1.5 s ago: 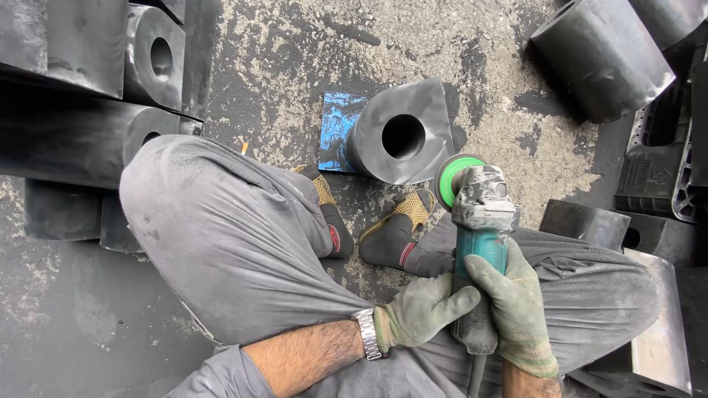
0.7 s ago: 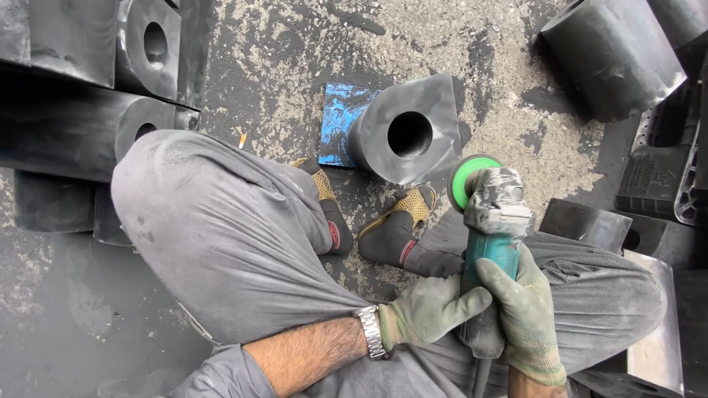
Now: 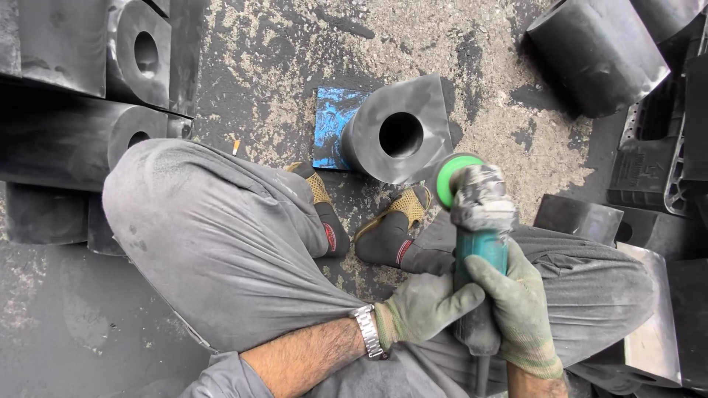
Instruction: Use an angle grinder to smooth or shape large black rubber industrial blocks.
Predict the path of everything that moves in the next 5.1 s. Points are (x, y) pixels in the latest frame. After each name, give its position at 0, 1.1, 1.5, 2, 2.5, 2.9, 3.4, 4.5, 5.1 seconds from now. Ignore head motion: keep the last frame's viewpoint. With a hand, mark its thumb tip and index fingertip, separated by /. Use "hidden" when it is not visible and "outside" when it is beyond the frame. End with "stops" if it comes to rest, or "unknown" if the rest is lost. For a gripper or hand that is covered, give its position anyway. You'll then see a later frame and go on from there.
teal angle grinder with green disc: (480, 250) (469, 257) (468, 257) (475, 246) (465, 259) (467, 259) (467, 270) (471, 259) (465, 261)
left hand: (477, 297)/(454, 301) (469, 308)/(446, 312) (468, 306)/(445, 311) (467, 297)/(446, 306) (469, 306)/(445, 312) (468, 304)/(443, 313) (469, 315)/(447, 320) (471, 312)/(445, 317) (471, 315)/(454, 314)
right hand: (473, 259)/(473, 238) (460, 271)/(458, 242) (460, 269)/(458, 244) (465, 258)/(467, 235) (458, 275)/(457, 244) (460, 272)/(458, 241) (459, 283)/(458, 252) (465, 271)/(464, 245) (455, 275)/(456, 249)

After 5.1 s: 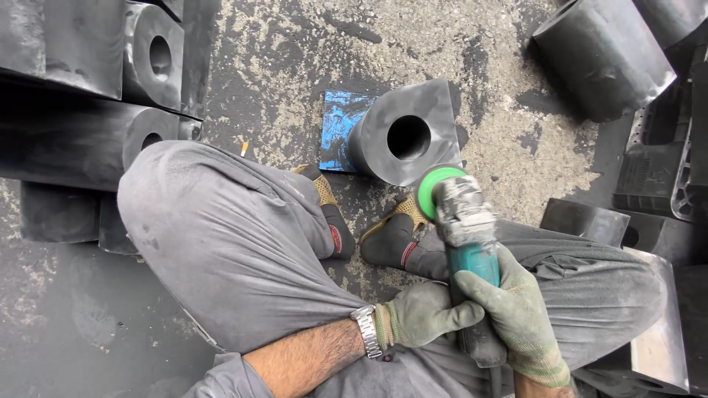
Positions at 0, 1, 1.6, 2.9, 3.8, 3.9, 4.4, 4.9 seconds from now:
teal angle grinder with green disc: (472, 262) (468, 260) (484, 254) (474, 246) (489, 258) (481, 259) (462, 219) (465, 204)
left hand: (478, 315)/(461, 316) (475, 316)/(464, 314) (477, 316)/(471, 313) (474, 296)/(458, 307) (422, 151)/(385, 114) (399, 136)/(359, 73) (397, 138)/(378, 97) (401, 135)/(379, 94)
right hand: (462, 276)/(463, 251) (457, 277)/(462, 250) (474, 266)/(478, 242) (461, 260)/(467, 237) (494, 259)/(479, 250) (483, 259)/(468, 246) (459, 218)/(451, 203) (464, 200)/(456, 190)

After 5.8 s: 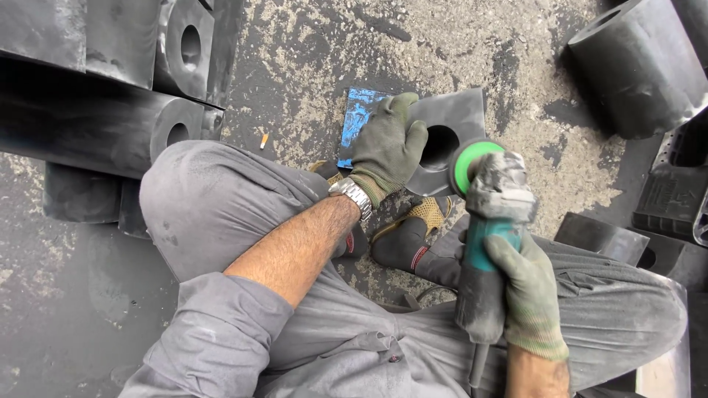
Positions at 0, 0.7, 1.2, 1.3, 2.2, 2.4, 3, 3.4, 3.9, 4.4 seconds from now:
teal angle grinder with green disc: (491, 239) (498, 285) (483, 250) (481, 263) (471, 270) (484, 284) (467, 279) (484, 287) (476, 285) (471, 284)
left hand: (420, 125)/(410, 96) (435, 131)/(445, 91) (433, 133)/(455, 94) (436, 130)/(455, 92) (447, 103)/(452, 91) (448, 105)/(450, 95) (450, 102)/(450, 92) stops
right hand: (495, 238)/(481, 224) (503, 287)/(485, 267) (484, 251)/(472, 236) (481, 265)/(469, 249) (471, 272)/(462, 255) (484, 285)/(474, 265) (465, 281)/(458, 264) (482, 290)/(474, 267) (472, 286)/(464, 268) (468, 286)/(461, 266)

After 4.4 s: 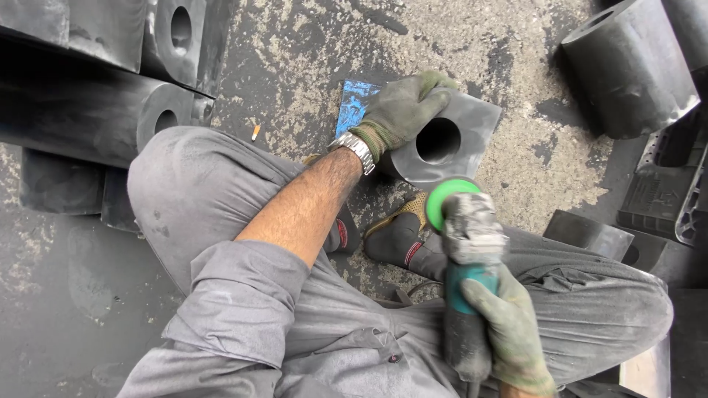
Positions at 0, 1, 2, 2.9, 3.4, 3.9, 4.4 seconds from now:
teal angle grinder with green disc: (471, 280) (479, 278) (518, 291) (475, 274) (479, 262) (457, 274) (446, 277)
right hand: (469, 282)/(461, 261) (478, 278)/(468, 260) (528, 293)/(505, 271) (477, 267)/(456, 256) (482, 255)/(460, 252) (453, 268)/(437, 266) (444, 272)/(429, 265)

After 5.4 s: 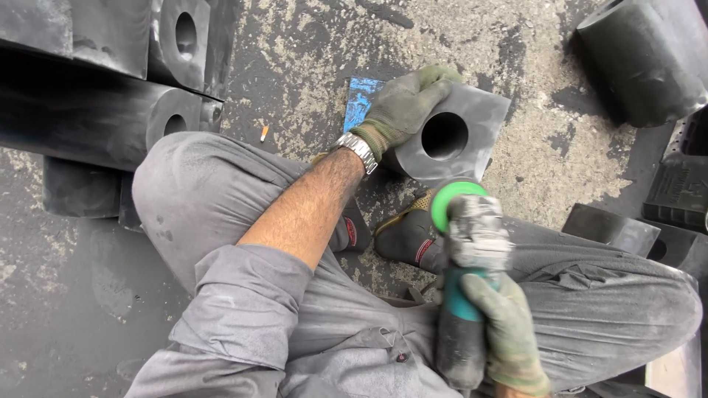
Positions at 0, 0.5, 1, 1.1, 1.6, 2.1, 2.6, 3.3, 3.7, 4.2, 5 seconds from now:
teal angle grinder with green disc: (470, 284) (481, 288) (481, 282) (466, 276) (468, 269) (461, 270) (456, 258) (449, 254) (436, 243) (494, 281) (468, 274)
left hand: (444, 84)/(452, 80) (443, 86)/(451, 80) (443, 88)/(450, 82) (442, 88)/(449, 83) (442, 86)/(448, 83) (440, 90)/(450, 86) (442, 84)/(453, 81) (431, 84)/(441, 81) (438, 83)/(445, 81) (439, 74)/(438, 75) (437, 72)/(438, 85)
right hand: (470, 279)/(450, 267) (481, 281)/(461, 266) (482, 272)/(461, 267) (465, 270)/(450, 261) (467, 265)/(451, 258) (460, 263)/(445, 256) (455, 252)/(440, 252) (446, 247)/(431, 246) (431, 238)/(418, 231) (502, 279)/(477, 260) (469, 269)/(449, 265)

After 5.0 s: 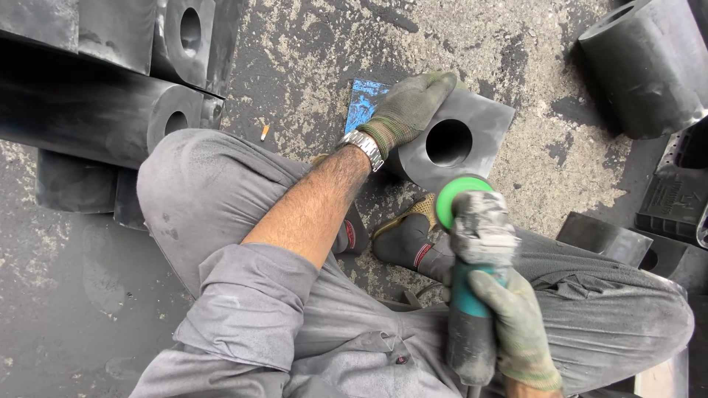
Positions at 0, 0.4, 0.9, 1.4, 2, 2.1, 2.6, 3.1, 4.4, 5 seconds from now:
teal angle grinder with green disc: (477, 281) (458, 275) (466, 264) (593, 268) (599, 287) (595, 290) (562, 277) (525, 262) (372, 145) (462, 157)
black D-shaped rubber block with hole: (448, 139) (447, 140) (445, 142) (461, 143) (516, 167) (516, 149) (438, 114) (443, 147) (472, 135) (472, 135)
left hand: (451, 78)/(450, 90) (449, 76)/(445, 77) (450, 73)/(449, 71) (485, 202)/(500, 131) (479, 203)/(453, 158) (496, 182)/(440, 149) (384, 33)/(354, 55) (392, 117)/(364, 136) (352, 146)/(367, 169) (446, 152)/(433, 171)
right hand: (478, 276)/(457, 270) (455, 269)/(438, 264) (465, 259)/(449, 251) (631, 286)/(582, 253) (643, 300)/(590, 266) (637, 301)/(589, 257) (593, 280)/(556, 251) (543, 261)/(509, 240) (364, 132)/(362, 130) (466, 143)/(458, 139)

